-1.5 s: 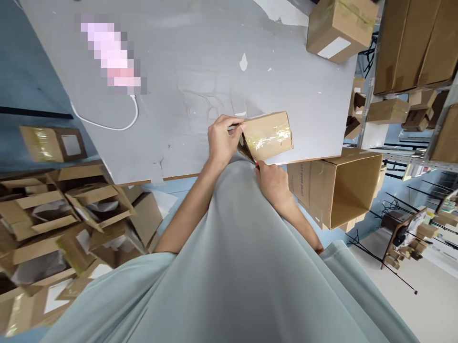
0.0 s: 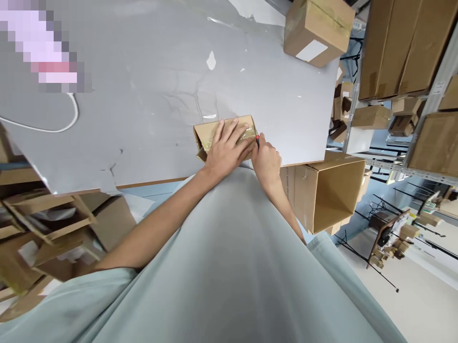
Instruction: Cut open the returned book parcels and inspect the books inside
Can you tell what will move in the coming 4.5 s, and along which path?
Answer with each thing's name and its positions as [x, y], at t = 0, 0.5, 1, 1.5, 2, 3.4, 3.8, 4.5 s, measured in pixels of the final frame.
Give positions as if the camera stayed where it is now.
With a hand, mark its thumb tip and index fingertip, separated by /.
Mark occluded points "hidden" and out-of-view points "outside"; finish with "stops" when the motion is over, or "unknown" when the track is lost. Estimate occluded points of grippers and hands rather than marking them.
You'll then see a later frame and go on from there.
small taped cardboard box: [225, 138] [228, 141] [232, 146] [231, 145] [230, 146] [202, 148] [227, 141] [226, 139]
red and black utility knife: [258, 141] [250, 149] [255, 168] [269, 169] [269, 162] [254, 146] [273, 138] [273, 143]
left hand: [253, 147]/[256, 139] [256, 151]/[260, 147] [256, 154]/[260, 151] [254, 153]/[258, 148] [252, 153]/[258, 147] [169, 156]/[147, 139] [192, 143]/[184, 132] [188, 144]/[180, 132]
right hand: [256, 145]/[260, 135] [261, 152]/[262, 149] [262, 165]/[262, 162] [261, 165]/[260, 158] [261, 157]/[260, 153] [240, 134]/[238, 140] [260, 134]/[257, 137] [270, 145]/[272, 139]

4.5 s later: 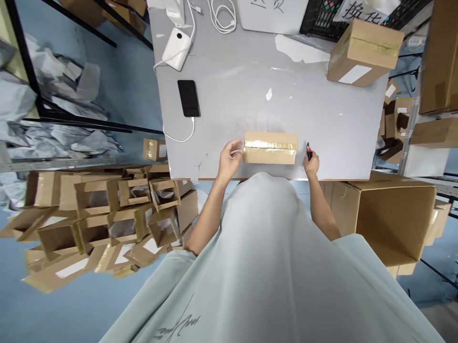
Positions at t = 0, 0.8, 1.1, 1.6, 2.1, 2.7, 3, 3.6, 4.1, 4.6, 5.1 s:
small pink book: hidden hidden hidden hidden hidden [283, 150] [283, 150] [285, 143] [286, 143] [269, 139] [265, 138]
left hand: [245, 150]/[241, 141] [250, 162]/[254, 152] [250, 166]/[253, 167] [247, 177]/[252, 177] [263, 176]/[261, 169] [248, 157]/[247, 146] [238, 157]/[234, 144] [284, 159]/[281, 153] [275, 147]/[273, 150] [258, 128]/[251, 106] [251, 143]/[253, 143]
right hand: [307, 157]/[309, 152] [284, 150]/[281, 141] [289, 151]/[283, 142] [290, 124]/[290, 117] [279, 141]/[277, 141] [294, 158]/[292, 149] [305, 156]/[302, 149] [299, 153]/[297, 147] [297, 155]/[293, 148] [277, 141]/[280, 149] [276, 142]/[279, 150]

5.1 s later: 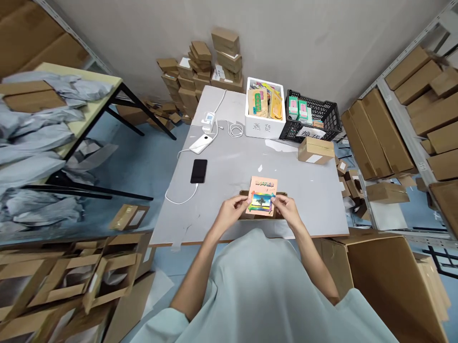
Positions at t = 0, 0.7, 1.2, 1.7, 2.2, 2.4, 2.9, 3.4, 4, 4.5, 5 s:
small pink book: [262, 196] [255, 203] [254, 208] [254, 206] [264, 205] [270, 205] [280, 208] [279, 201] [282, 199] [286, 194] [286, 199]
left hand: [252, 200]/[252, 201] [237, 203]/[243, 198] [238, 213]/[243, 202] [239, 206]/[242, 201] [254, 204]/[249, 196] [261, 207]/[257, 198] [276, 209]/[270, 209] [285, 212]/[283, 210] [274, 205]/[271, 205] [287, 211]/[290, 211] [275, 199]/[271, 198]
right hand: [270, 198]/[272, 204] [269, 205]/[267, 197] [261, 214]/[269, 206] [265, 211]/[263, 207] [274, 212]/[272, 204] [280, 211]/[278, 204] [289, 210]/[286, 206] [282, 215]/[279, 207] [289, 204]/[288, 197] [288, 204]/[280, 207] [296, 202]/[286, 201]

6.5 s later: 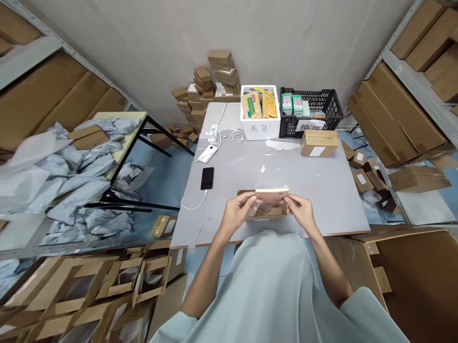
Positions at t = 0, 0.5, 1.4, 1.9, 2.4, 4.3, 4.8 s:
small taped cardboard box: [263, 208] [263, 208] [263, 208] [263, 208] [257, 216] hidden hidden
small pink book: [271, 194] [269, 189] [342, 83] hidden hidden hidden hidden
left hand: [256, 196]/[259, 196] [260, 200]/[257, 187] [310, 106]/[306, 94] unknown
right hand: [284, 197]/[280, 197] [280, 198]/[279, 186] [346, 116]/[343, 120] [290, 201]/[290, 204] [280, 215]/[276, 213] outside outside

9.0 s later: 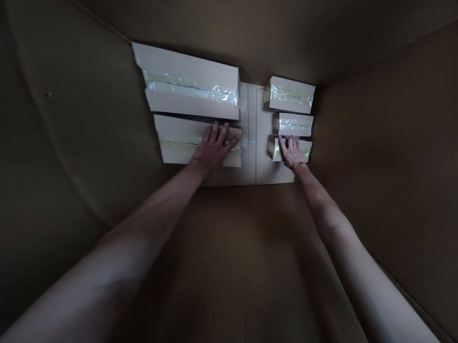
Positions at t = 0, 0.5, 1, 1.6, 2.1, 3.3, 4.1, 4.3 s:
long taped cardboard parcel: [198, 142] [178, 225] hidden hidden hidden hidden hidden hidden
short taped cardboard parcel: [290, 150] [305, 188] hidden hidden hidden hidden hidden hidden
left hand: [233, 163]/[237, 137] [230, 221]/[229, 165] unknown
right hand: [280, 161]/[279, 138] [290, 197]/[310, 162] unknown

